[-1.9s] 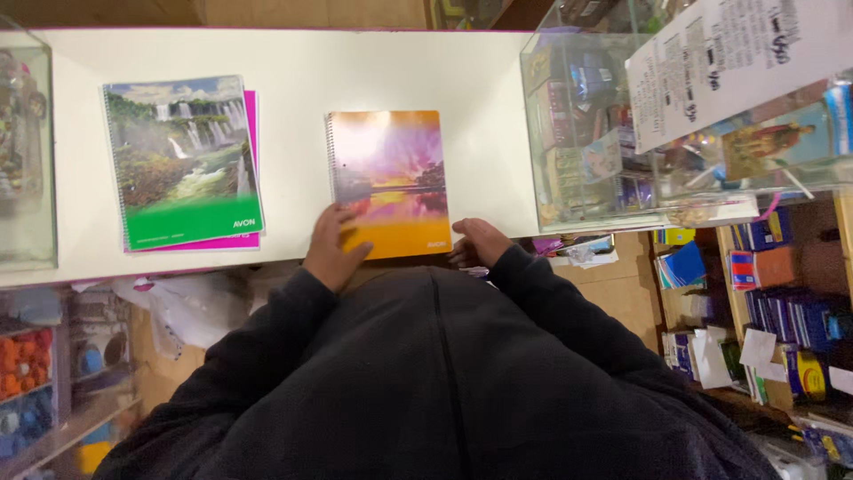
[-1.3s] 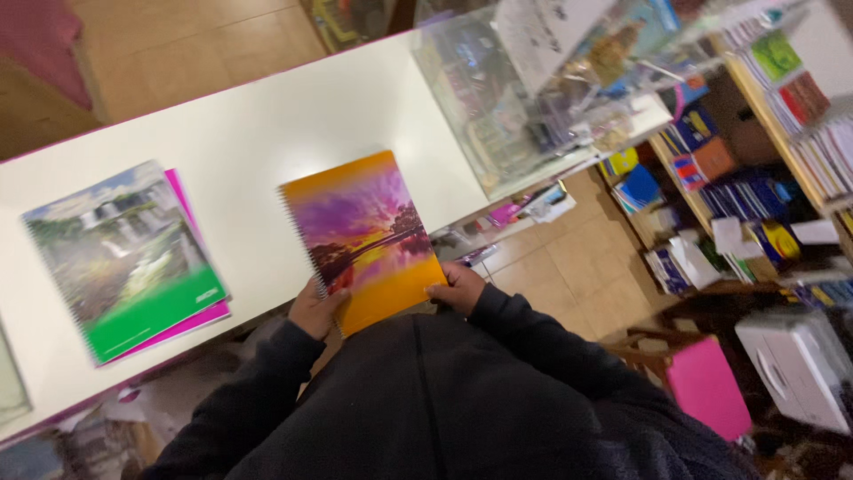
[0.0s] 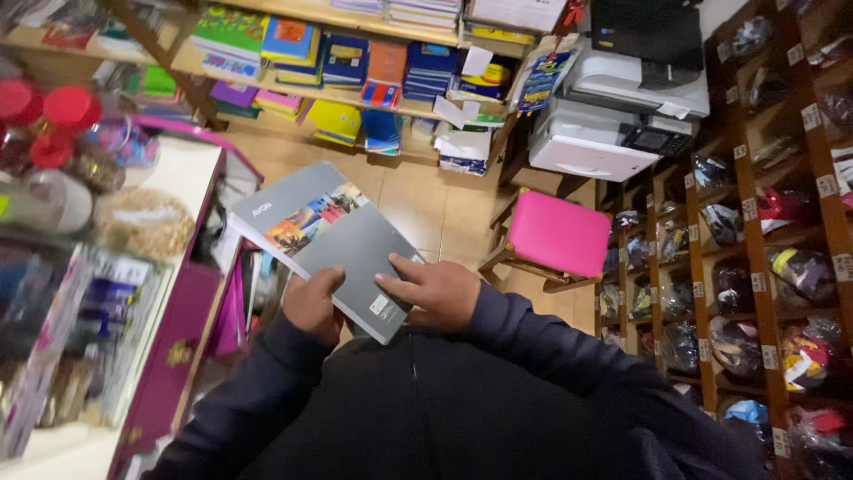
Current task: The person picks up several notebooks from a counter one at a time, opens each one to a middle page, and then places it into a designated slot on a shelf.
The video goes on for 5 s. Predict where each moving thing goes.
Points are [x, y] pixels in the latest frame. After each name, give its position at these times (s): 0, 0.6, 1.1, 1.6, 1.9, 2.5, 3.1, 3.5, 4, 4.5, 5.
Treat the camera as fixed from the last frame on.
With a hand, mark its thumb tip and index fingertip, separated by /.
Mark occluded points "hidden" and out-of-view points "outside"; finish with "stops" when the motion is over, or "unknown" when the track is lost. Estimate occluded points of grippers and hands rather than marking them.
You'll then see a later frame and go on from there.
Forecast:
orange sunset spiral notebook with gray back: [331, 248] [318, 68] outside outside outside outside hidden hidden hidden hidden hidden
left hand: [369, 283]/[359, 252] [311, 150]/[307, 131] [287, 129]/[296, 130] [285, 96]/[293, 100] [294, 103]/[300, 105] [308, 178]/[304, 179] [360, 454]/[351, 446] outside outside outside outside
right hand: [403, 306]/[381, 278] [385, 152]/[396, 139] [409, 18]/[425, 33] outside outside [332, 105]/[330, 105] [304, 367]/[299, 369] [260, 437]/[258, 439] outside outside outside

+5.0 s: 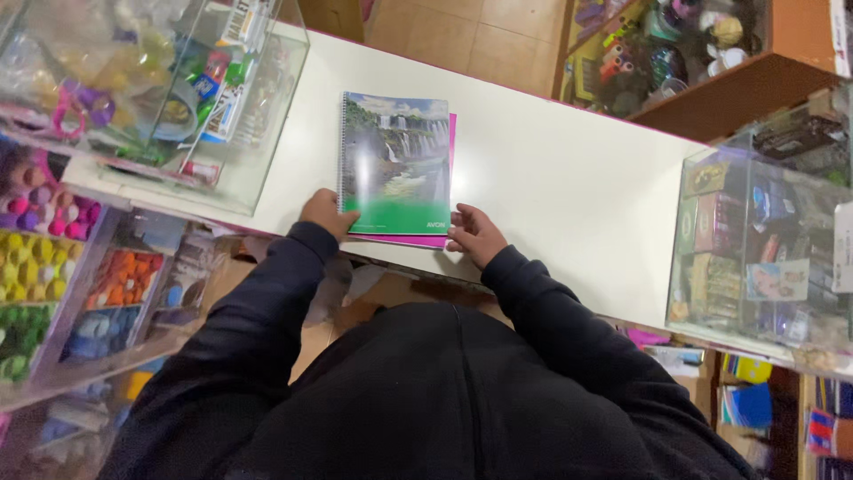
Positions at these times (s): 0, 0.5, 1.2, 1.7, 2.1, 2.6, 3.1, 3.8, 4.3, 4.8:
magenta spiral notebook: [452, 173] [490, 198] [554, 239] [567, 241] [563, 251] [550, 266] [565, 299] outside outside outside
green waterfall spiral notebook with gray back: [395, 165] [434, 196] [374, 187] stops
left hand: [357, 216]/[338, 206] [390, 237]/[389, 230] [473, 280]/[475, 252] [512, 299]/[521, 282] [470, 277]/[473, 270] [451, 287]/[450, 286] [488, 317]/[484, 296] outside/[664, 455] outside outside
right hand: [451, 230]/[460, 207] [489, 239]/[486, 243] [588, 297]/[582, 300] [598, 316]/[591, 313] [599, 318]/[594, 300] [595, 310]/[584, 299] [572, 343]/[574, 328] outside outside outside

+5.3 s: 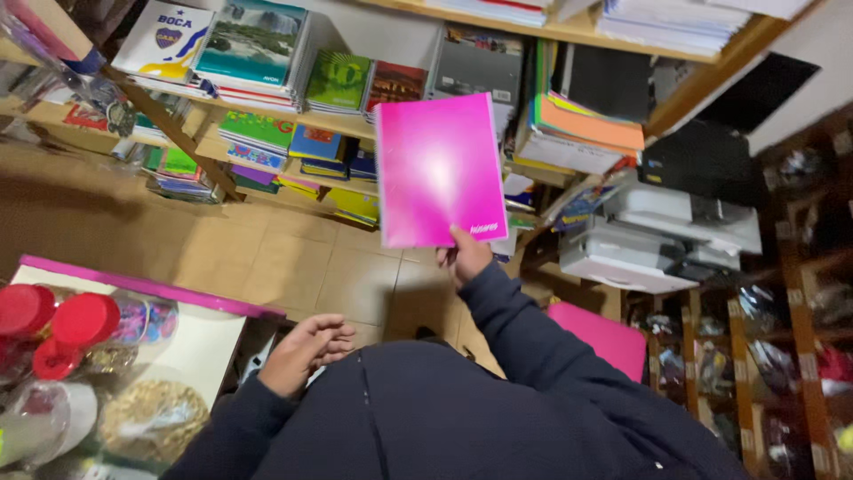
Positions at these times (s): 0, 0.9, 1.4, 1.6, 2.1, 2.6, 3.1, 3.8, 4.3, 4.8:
magenta spiral notebook: [440, 171] [474, 87] [478, 75] [471, 73] stops
left hand: [332, 333]/[343, 322] [341, 267]/[349, 262] [359, 311]/[364, 304] [356, 354]/[359, 343] outside outside outside outside outside outside
right hand: [451, 225]/[442, 249] [481, 100]/[487, 106] [478, 96]/[473, 103] [427, 152]/[426, 149] outside outside outside outside outside outside

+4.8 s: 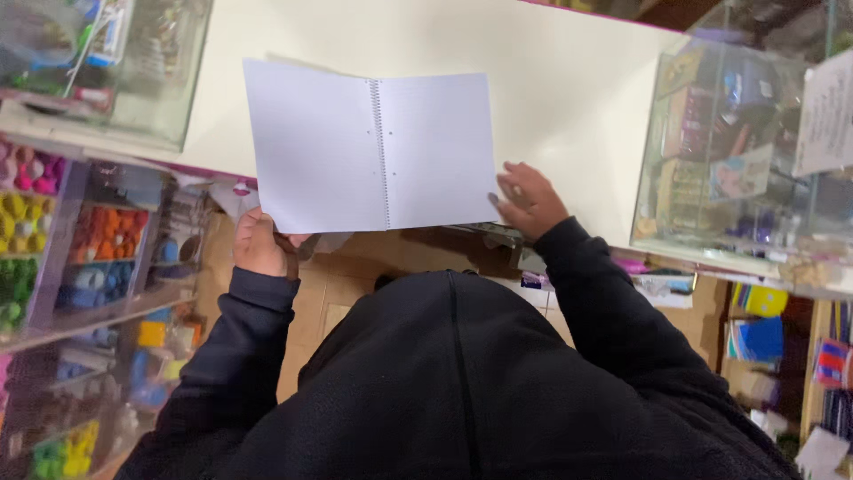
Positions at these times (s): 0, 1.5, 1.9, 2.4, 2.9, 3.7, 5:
green waterfall spiral notebook with gray back: [377, 153] [446, 169] [456, 186] [576, 365] outside outside outside
left hand: [271, 213]/[275, 209] [393, 215]/[393, 176] [413, 221]/[417, 200] [518, 365]/[536, 338] outside outside outside
right hand: [492, 203]/[495, 180] [463, 258]/[461, 237] [495, 300]/[491, 297] [607, 431]/[604, 403] outside outside outside

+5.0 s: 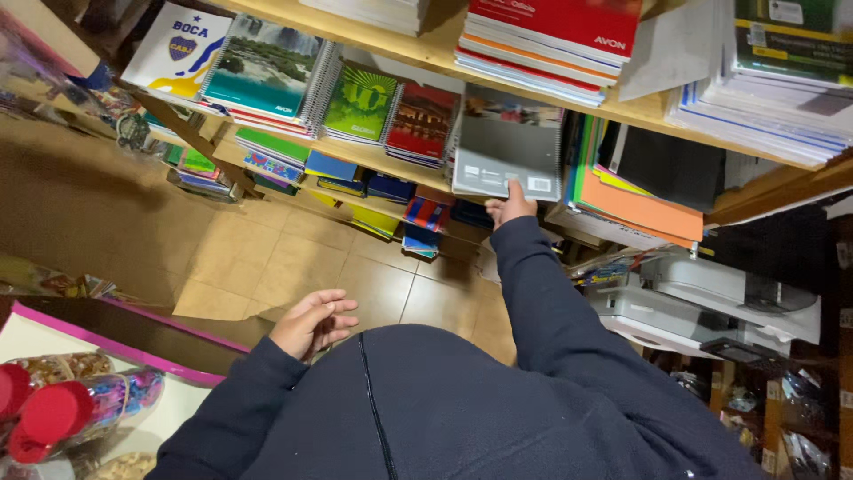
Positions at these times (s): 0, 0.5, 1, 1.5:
green waterfall spiral notebook with gray back: [508, 141] [515, 124] [521, 118] [523, 119]
left hand: [333, 305]/[342, 294] [316, 316]/[325, 306] [344, 352]/[350, 342] [351, 410]/[353, 395]
right hand: [511, 181]/[521, 198] [516, 146]/[520, 158] [518, 140]/[519, 144] [468, 296]/[470, 305]

